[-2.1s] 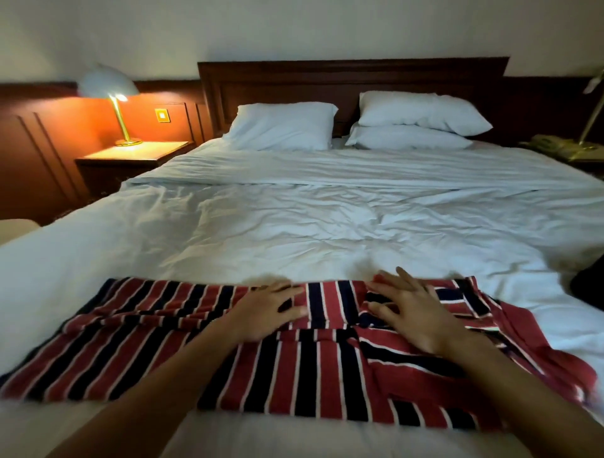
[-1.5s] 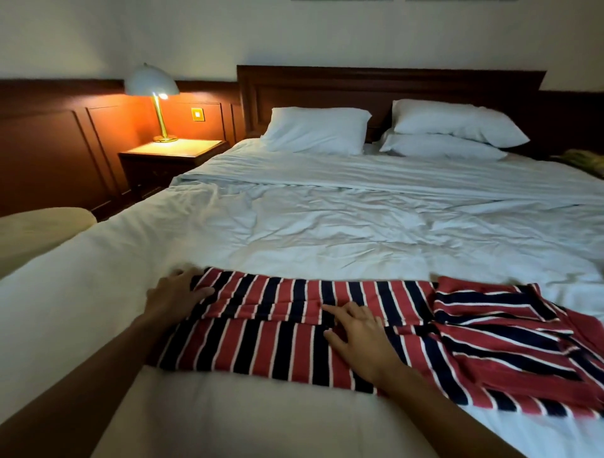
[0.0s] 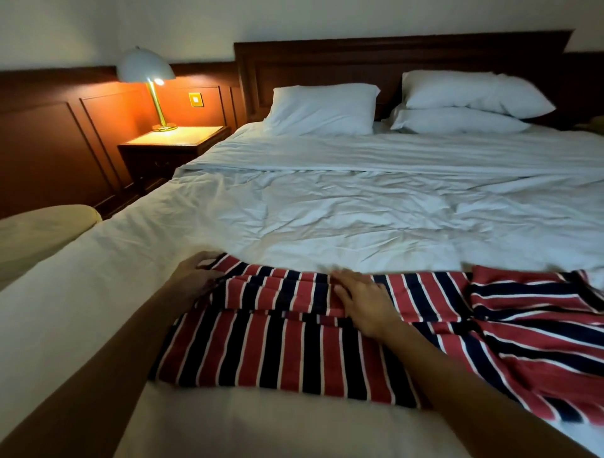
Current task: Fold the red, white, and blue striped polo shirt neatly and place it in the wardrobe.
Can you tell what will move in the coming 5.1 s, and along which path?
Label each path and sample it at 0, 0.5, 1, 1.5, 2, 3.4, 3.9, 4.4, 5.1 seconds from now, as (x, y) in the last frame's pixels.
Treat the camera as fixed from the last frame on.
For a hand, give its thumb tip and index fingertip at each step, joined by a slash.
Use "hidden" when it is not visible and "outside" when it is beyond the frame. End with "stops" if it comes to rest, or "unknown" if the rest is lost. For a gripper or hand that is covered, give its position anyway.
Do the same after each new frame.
red, white and navy striped polo shirt: (392, 335) (397, 331) (402, 330) (409, 331) (427, 337) (522, 346) (519, 343) (505, 342) (505, 343)
left hand: (223, 278)/(225, 261) (210, 261)/(206, 255) (231, 257)/(227, 248) (235, 296)/(232, 273) (235, 323)/(227, 295) (387, 326)/(369, 302) (400, 325)/(375, 309) (399, 305)/(375, 276) (401, 306)/(377, 277)
right hand: (335, 285)/(330, 270) (340, 270)/(343, 269) (317, 314)/(305, 296) (320, 330)/(313, 309) (362, 344)/(363, 302) (440, 347)/(449, 319) (481, 344)/(483, 316) (419, 288)/(417, 277) (426, 270)/(429, 270)

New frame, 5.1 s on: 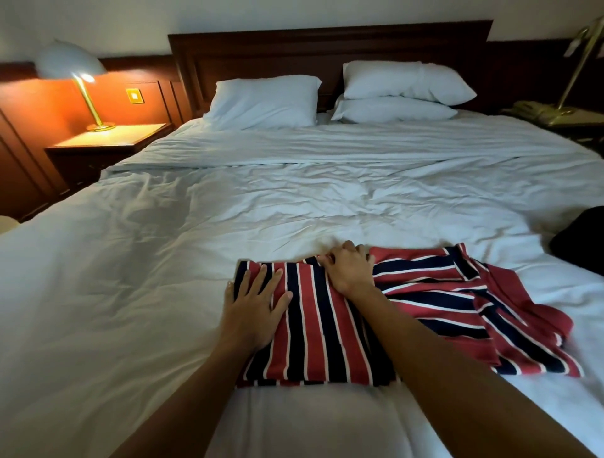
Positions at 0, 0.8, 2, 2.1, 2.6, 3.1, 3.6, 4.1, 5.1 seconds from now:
red, white and navy striped polo shirt: (392, 316) (393, 316) (373, 318) (372, 311) (293, 323) (297, 318) (306, 333) (312, 364) (333, 387)
left hand: (288, 292)/(276, 266) (285, 287)/(275, 266) (284, 289)/(281, 273) (278, 276)/(280, 275) (224, 266)/(258, 283) (237, 304)/(236, 297) (227, 325)/(228, 277) (262, 340)/(210, 313) (240, 342)/(236, 351)
right hand: (322, 255)/(330, 255) (314, 283)/(318, 265) (431, 281)/(450, 253) (424, 260)/(441, 226) (267, 255)/(274, 244) (335, 267)/(351, 248) (368, 293)/(389, 244) (389, 336)/(399, 317) (419, 379)/(426, 376)

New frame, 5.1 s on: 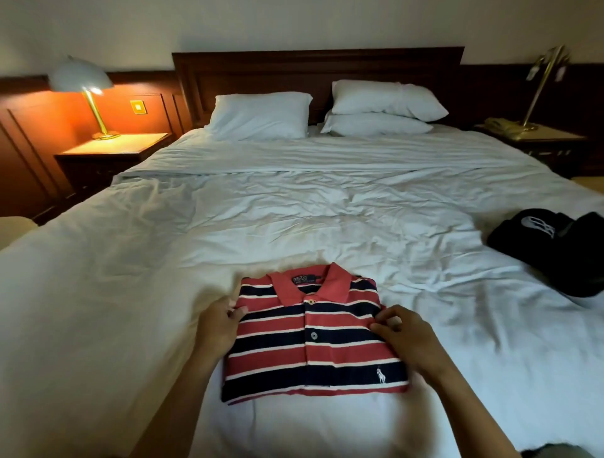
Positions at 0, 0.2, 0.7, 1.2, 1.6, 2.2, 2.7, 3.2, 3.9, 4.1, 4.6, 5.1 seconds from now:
left hand: (243, 305)/(240, 312) (255, 285)/(242, 284) (250, 283)/(247, 292) (250, 274)/(249, 276) (258, 287)/(253, 300) (255, 292)/(251, 307) (244, 298)/(244, 316) (236, 321)/(231, 314) (275, 305)/(269, 301) (265, 276)/(261, 276) (255, 272)/(258, 282) (256, 281)/(256, 276)
right hand: (371, 324)/(375, 322) (366, 279)/(371, 285) (352, 267)/(359, 281) (357, 257)/(351, 272) (353, 283)/(362, 280) (364, 279)/(377, 273) (369, 302)/(367, 295) (364, 310)/(365, 291) (326, 309)/(329, 294) (330, 286)/(331, 277) (338, 264)/(344, 277) (340, 271)/(341, 266)

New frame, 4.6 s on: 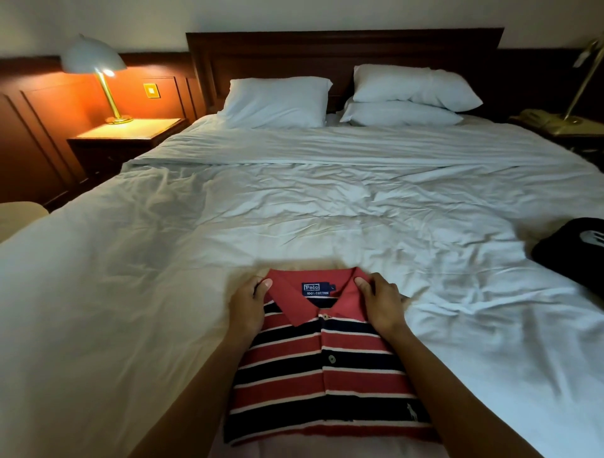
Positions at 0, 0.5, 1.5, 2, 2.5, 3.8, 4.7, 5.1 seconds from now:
red, white and navy striped polo shirt: (330, 359) (331, 356) (328, 356) (329, 355) (329, 352) (322, 342) hidden hidden
left hand: (266, 280)/(269, 293) (266, 290)/(267, 284) (255, 299)/(250, 305) (282, 293)/(277, 289) (272, 299)/(264, 297) (278, 279)/(274, 278) unknown
right hand: (359, 276)/(365, 290) (361, 285)/(362, 277) (381, 286)/(382, 292) (378, 294)/(386, 289) (387, 315)/(393, 310) (339, 270)/(353, 278) unknown

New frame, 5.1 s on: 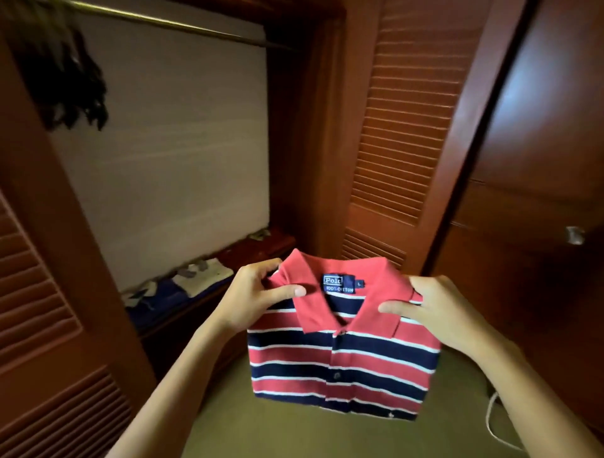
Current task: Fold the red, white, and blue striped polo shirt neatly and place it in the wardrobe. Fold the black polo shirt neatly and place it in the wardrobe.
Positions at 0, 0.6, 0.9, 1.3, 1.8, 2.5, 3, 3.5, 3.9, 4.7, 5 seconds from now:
red, white and navy striped polo shirt: (342, 340) (304, 247) (275, 217) (259, 209) (249, 231) (241, 256) (241, 256) (240, 256) (243, 220) hidden hidden
left hand: (307, 288)/(293, 284) (276, 234)/(265, 234) (253, 214)/(247, 212) (245, 209)/(240, 205) (238, 231)/(233, 233) (219, 253)/(214, 252) (227, 258)/(214, 256) (231, 259)/(216, 254) (234, 213)/(231, 213) (372, 196)/(380, 198) (404, 306)/(424, 321)

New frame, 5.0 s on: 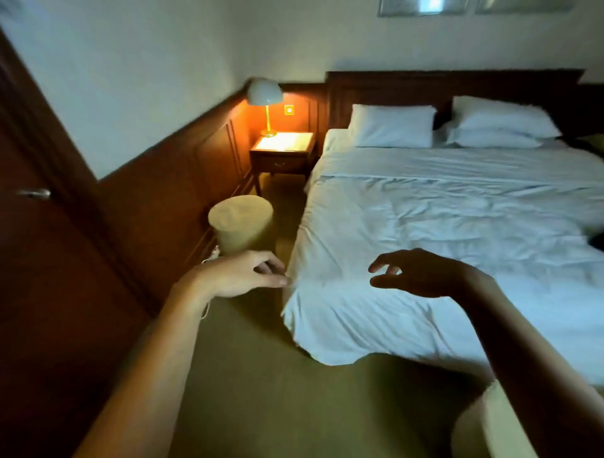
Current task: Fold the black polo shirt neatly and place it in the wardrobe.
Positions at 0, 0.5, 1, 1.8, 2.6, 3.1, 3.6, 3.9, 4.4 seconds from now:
black polo shirt: (597, 242) (597, 242) (597, 242) (597, 242) (561, 207) (507, 242) (518, 242) (548, 220) (551, 239)
left hand: (289, 279)/(286, 269) (495, 205)/(480, 203) (509, 176)/(499, 176) outside/(600, 225) (516, 153)/(514, 156) (503, 263)/(503, 248) (525, 254)/(516, 249) (553, 201)/(544, 195) (567, 190)/(550, 185)
right hand: (369, 281)/(367, 273) (570, 215)/(564, 216) (595, 186)/(591, 188) outside outside (569, 258)/(559, 256) (597, 249)/(594, 245) outside outside

